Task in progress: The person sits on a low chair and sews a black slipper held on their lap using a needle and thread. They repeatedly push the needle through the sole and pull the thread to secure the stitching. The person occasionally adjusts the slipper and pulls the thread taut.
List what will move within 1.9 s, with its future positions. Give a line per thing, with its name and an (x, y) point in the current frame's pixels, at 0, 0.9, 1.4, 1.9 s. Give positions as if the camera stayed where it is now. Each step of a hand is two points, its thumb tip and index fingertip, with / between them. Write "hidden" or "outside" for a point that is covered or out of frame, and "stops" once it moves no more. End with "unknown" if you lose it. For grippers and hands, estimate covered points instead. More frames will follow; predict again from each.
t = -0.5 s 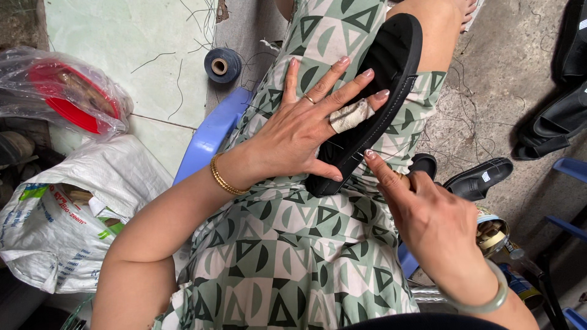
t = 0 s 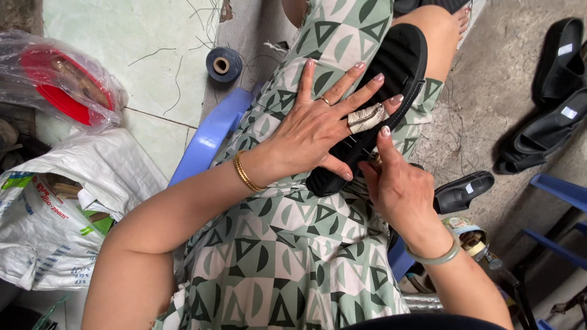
wooden-handled sewing needle: (378, 165) (432, 204) (413, 183) (568, 190)
dark sewing thread: (362, 159) (385, 174) (378, 163) (405, 168)
left hand: (347, 187)/(352, 135) (351, 183)/(325, 163) (322, 194)/(294, 194) (248, 75)/(255, 78)
right hand: (367, 170)/(387, 138) (428, 214)/(424, 166) (397, 182)/(401, 185) (537, 178)/(534, 156)

